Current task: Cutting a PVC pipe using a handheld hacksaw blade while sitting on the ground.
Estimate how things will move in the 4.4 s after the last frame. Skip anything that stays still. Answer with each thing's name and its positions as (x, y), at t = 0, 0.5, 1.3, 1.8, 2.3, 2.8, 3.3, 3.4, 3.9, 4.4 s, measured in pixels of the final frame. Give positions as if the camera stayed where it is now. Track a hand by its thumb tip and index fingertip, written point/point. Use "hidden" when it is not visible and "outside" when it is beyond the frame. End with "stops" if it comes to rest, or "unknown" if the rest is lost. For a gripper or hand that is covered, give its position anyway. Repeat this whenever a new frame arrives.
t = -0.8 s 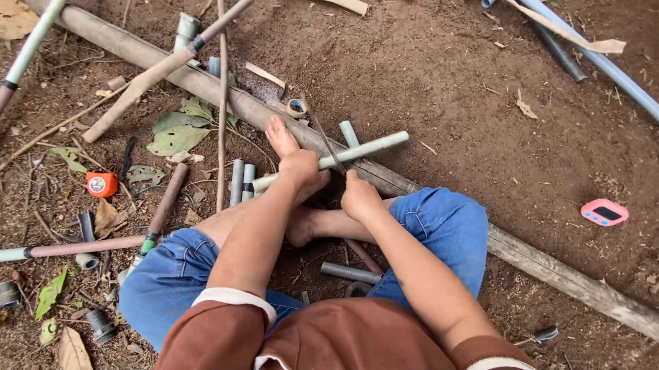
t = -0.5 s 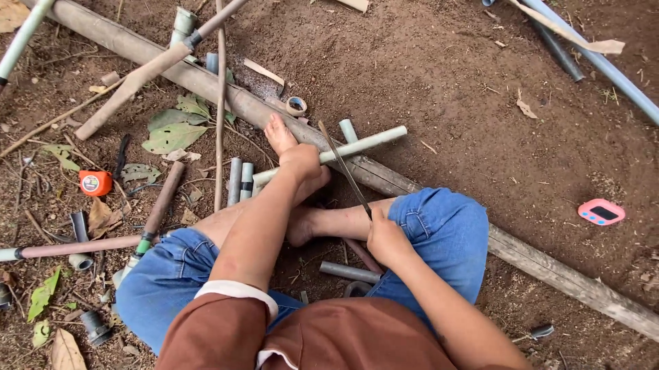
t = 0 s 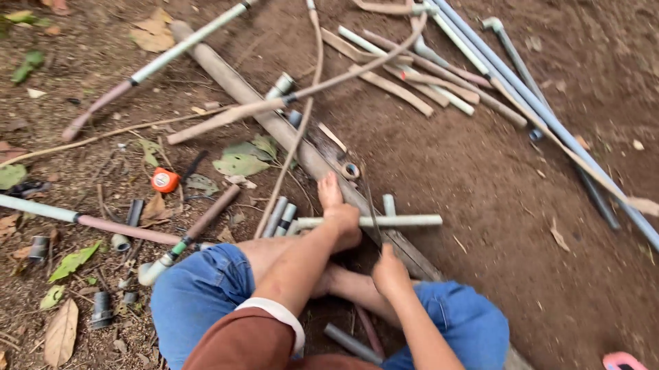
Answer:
hacksaw blade with black handle: (372, 209) (371, 199) (376, 221) (366, 200) (361, 199) (370, 208) (377, 225) (368, 206) (376, 228) (373, 223)
left hand: (349, 206)/(331, 175) (352, 205)/(326, 172) (337, 198)/(322, 167) (352, 211)/(327, 173) (349, 217)/(327, 170) (356, 209)/(319, 178) (346, 202)/(320, 170) (348, 204)/(319, 172) (340, 204)/(319, 170) (339, 202)/(318, 170)
right hand: (386, 267)/(387, 253) (384, 247)/(385, 242) (391, 276)/(393, 272) (382, 253)/(383, 248) (379, 247)/(382, 235) (386, 259)/(388, 256) (391, 278)/(394, 273) (385, 259)/(389, 253) (389, 281)/(393, 276) (385, 277)/(387, 274)

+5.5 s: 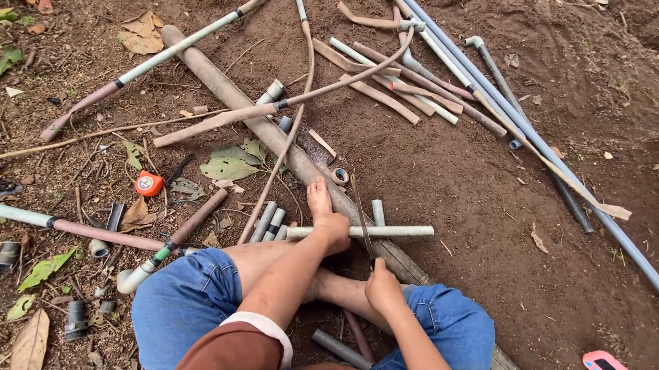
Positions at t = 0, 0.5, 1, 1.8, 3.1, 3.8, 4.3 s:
pale green PVC pipe: (360, 231) (360, 229) (354, 223) (358, 219) (365, 260) (366, 241) (344, 252)
hacksaw blade with black handle: (362, 220) (358, 205) (360, 219) (358, 217) (374, 257) (396, 244) (395, 250)
left hand: (336, 217)/(320, 177) (339, 223)/(327, 189) (343, 236)/(335, 228) (344, 232)/(338, 224) (309, 281)/(285, 259) (319, 276)/(300, 261) (313, 248)/(315, 237)
right hand: (375, 276)/(380, 263) (373, 261)/(377, 253) (377, 277)/(384, 269) (368, 278)/(375, 270) (381, 306)/(381, 300) (390, 296)/(388, 289) (394, 304)/(392, 296)

